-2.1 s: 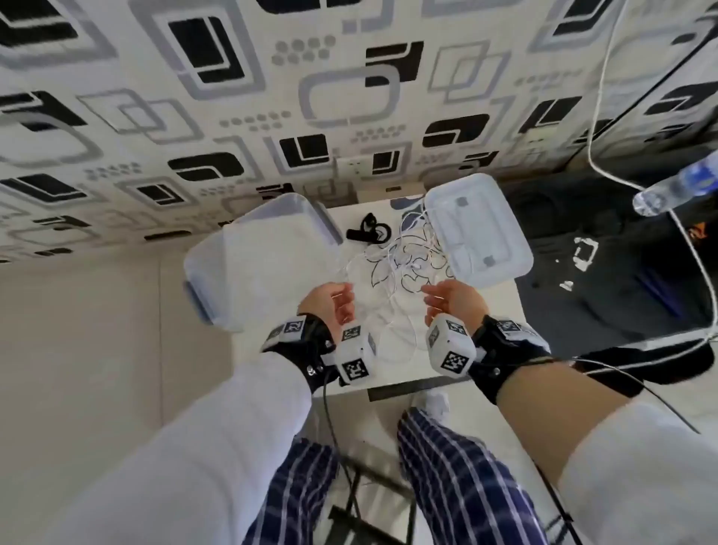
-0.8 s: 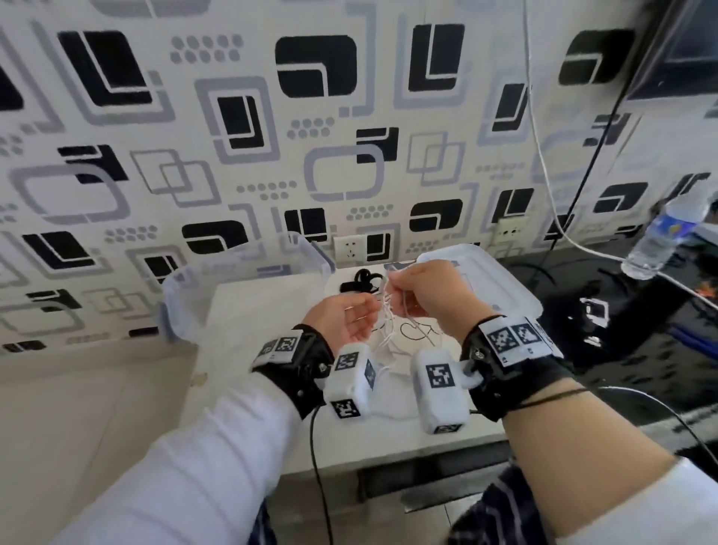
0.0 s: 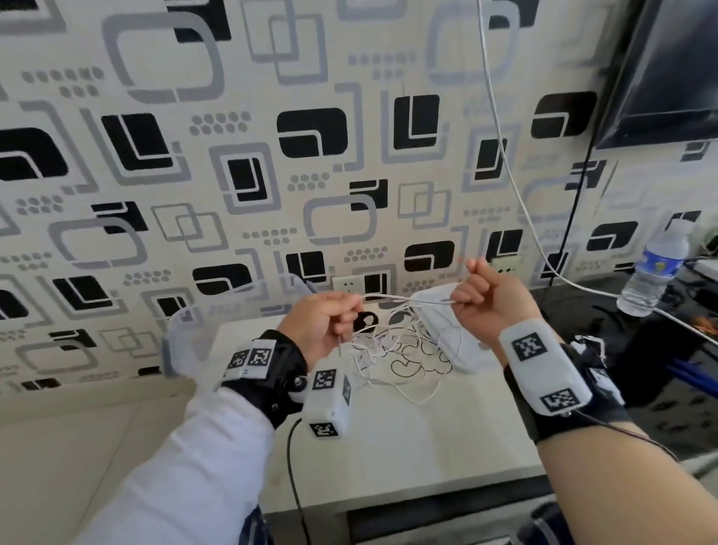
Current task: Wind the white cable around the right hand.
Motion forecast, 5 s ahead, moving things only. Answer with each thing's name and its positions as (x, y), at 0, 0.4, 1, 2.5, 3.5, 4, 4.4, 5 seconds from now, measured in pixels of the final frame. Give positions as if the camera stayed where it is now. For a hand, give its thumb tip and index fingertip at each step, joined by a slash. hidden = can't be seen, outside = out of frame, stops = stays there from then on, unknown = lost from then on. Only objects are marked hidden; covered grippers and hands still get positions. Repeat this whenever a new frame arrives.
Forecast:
white cable: (387, 337) (375, 347) (375, 369) (368, 368) (369, 367) (369, 369) (368, 369) (385, 390)
left hand: (355, 298)/(359, 310) (324, 294)/(319, 313) (344, 298)/(353, 318) (359, 311)/(356, 332) (350, 298)/(353, 316) (345, 292)/(349, 311) (341, 289)/(348, 310) (390, 335)/(398, 350)
right hand: (476, 260)/(473, 265) (530, 269)/(524, 272) (456, 272)/(441, 264) (381, 320)/(371, 334) (369, 326)/(368, 338) (366, 339)/(362, 345) (366, 309)/(380, 324) (467, 260)/(457, 253)

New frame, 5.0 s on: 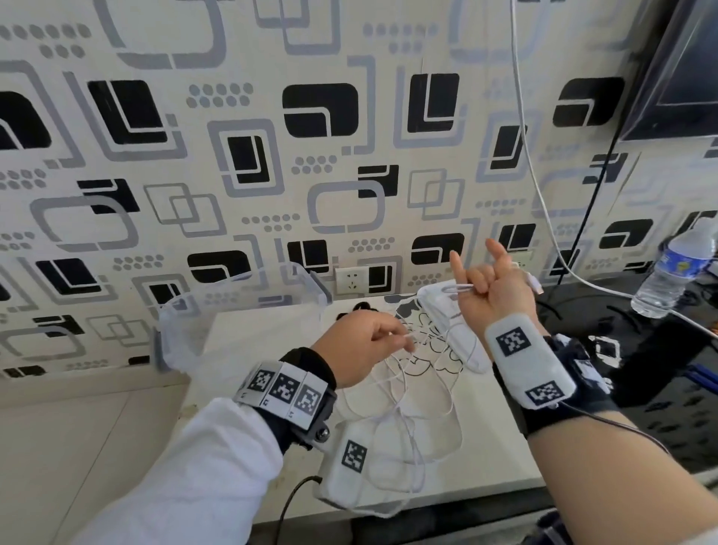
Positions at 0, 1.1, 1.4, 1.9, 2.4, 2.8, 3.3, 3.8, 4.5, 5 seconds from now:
white cable: (398, 393) (388, 405) (373, 415) (376, 415) (380, 418) stops
left hand: (405, 333)/(413, 350) (360, 281)/(360, 293) (337, 272)/(342, 286) (349, 330)/(345, 343) (340, 303)/(346, 318) (375, 295)/(379, 308) (404, 318)/(408, 325) (394, 311)/(395, 327) (374, 291)/(372, 307) (367, 284)/(375, 298)
right hand: (488, 253)/(478, 245) (395, 279)/(400, 304) (461, 248)/(468, 261) (496, 253)/(493, 264) (518, 265)/(524, 274) (487, 253)/(485, 241) (471, 252)/(469, 232) (430, 263)/(418, 245) (390, 290)/(373, 342) (419, 260)/(433, 281)

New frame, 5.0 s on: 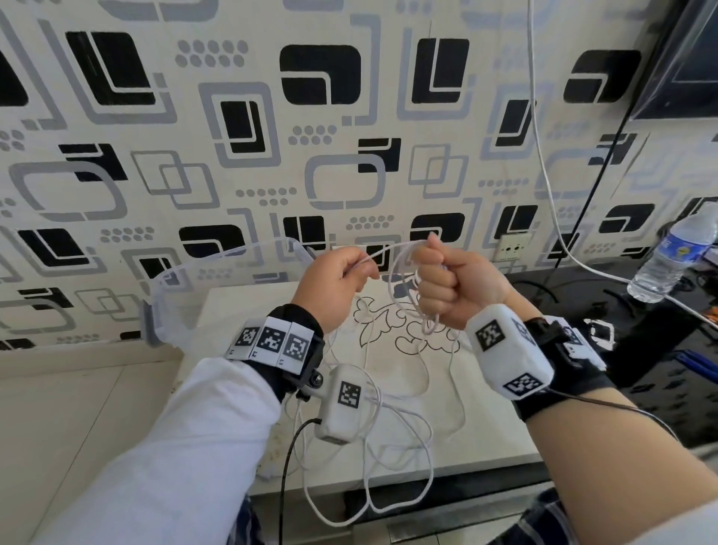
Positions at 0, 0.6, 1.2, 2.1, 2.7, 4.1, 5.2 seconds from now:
white cable: (379, 396) (381, 400) (387, 398) (380, 400) (379, 389) (388, 392) (438, 308)
left hand: (368, 259)/(375, 275) (373, 276)/(376, 295) (412, 304)/(414, 314) (380, 269)/(376, 283) (384, 282)/(395, 295) (405, 290)/(412, 298) (379, 265)/(390, 282)
right hand: (422, 236)/(437, 257) (520, 242)/(538, 256) (485, 227)/(477, 219) (377, 278)/(354, 307) (459, 222)/(427, 212) (424, 262)/(446, 222) (422, 252)/(402, 265)

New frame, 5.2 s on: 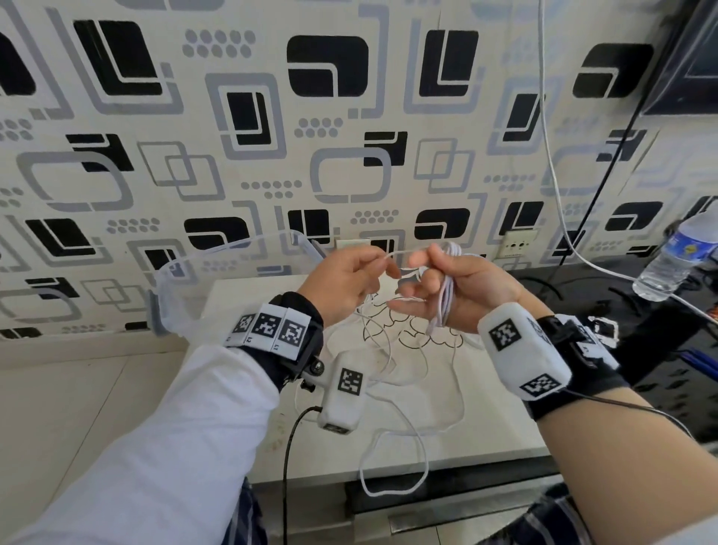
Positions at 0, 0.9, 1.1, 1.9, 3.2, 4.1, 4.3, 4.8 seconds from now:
white cable: (443, 301) (394, 378) (406, 390) (395, 390) (395, 389) (475, 273) (441, 295) (426, 317)
left hand: (384, 258)/(395, 275) (400, 276)/(403, 294) (410, 280)/(413, 298) (389, 262)/(394, 276) (376, 252)/(380, 274) (420, 298)/(430, 307) (406, 288)/(415, 295) (399, 275)/(391, 284)
right hand: (428, 245)/(408, 258) (529, 241)/(538, 251) (517, 236)/(498, 233) (431, 225)/(419, 247) (417, 248)/(395, 252) (487, 238)/(484, 222) (437, 234)/(417, 254) (386, 284)/(377, 310)

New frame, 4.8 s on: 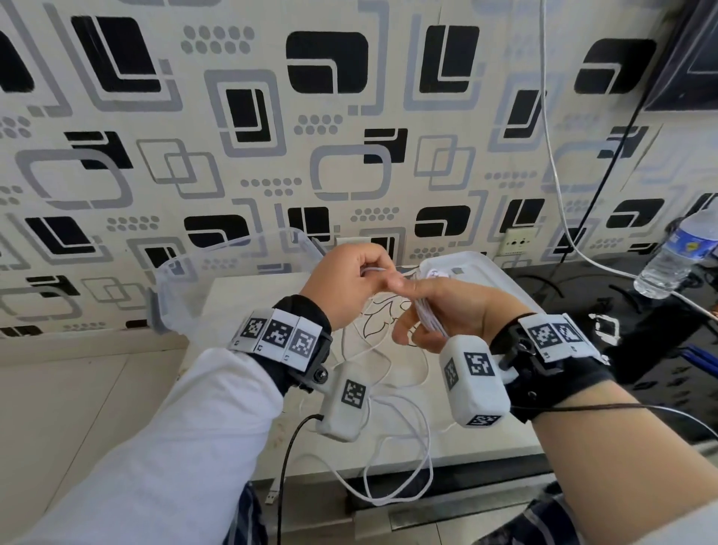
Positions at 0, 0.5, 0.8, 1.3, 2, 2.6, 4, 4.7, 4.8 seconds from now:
white cable: (426, 315) (421, 270) (432, 265) (406, 285) (500, 271) (481, 274) (420, 265) (495, 266) (512, 267)
left hand: (399, 272)/(392, 281) (391, 260)/(385, 276) (387, 259)/(388, 279) (401, 270)/(402, 292) (394, 281)/(398, 300) (418, 294)/(429, 306) (394, 255)/(396, 278) (397, 281)/(405, 303) (400, 282)/(403, 308)
right hand: (386, 281)/(377, 308) (390, 279)/(362, 298) (404, 260)/(377, 275) (413, 241)/(395, 258) (551, 232)/(524, 213) (531, 214)/(483, 229) (400, 266)/(387, 292) (541, 216)/(535, 213) (557, 223)/(548, 210)

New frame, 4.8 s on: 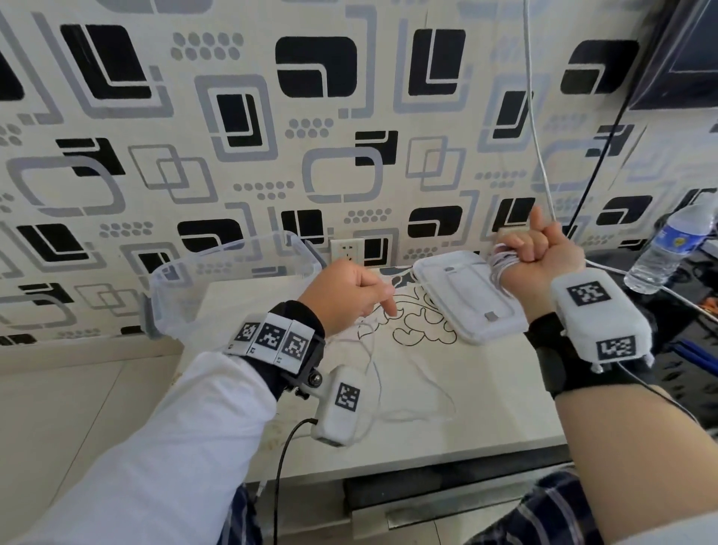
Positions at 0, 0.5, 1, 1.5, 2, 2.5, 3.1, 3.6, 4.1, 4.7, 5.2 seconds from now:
white cable: (500, 265) (492, 267) (447, 287) (405, 312) (396, 287) (398, 293) (432, 287) (505, 262) (474, 267) (436, 288) (407, 299)
left hand: (391, 282)/(394, 308) (400, 285)/(408, 307) (406, 279)/(419, 295) (386, 259)/(387, 284) (375, 247)/(371, 276) (397, 262)/(395, 291) (397, 276)/(403, 302) (401, 287)/(398, 309) (413, 288)/(423, 302) (407, 277)/(420, 290) (386, 256)/(381, 276)
right hand: (544, 221)/(535, 209) (535, 220)/(509, 229) (448, 237)/(430, 253) (397, 249)/(351, 290) (377, 277)/(372, 311) (393, 257)/(383, 285) (441, 214)/(427, 205) (541, 225)/(538, 202) (503, 216)/(462, 229) (448, 218)/(416, 227) (378, 259)/(368, 325)

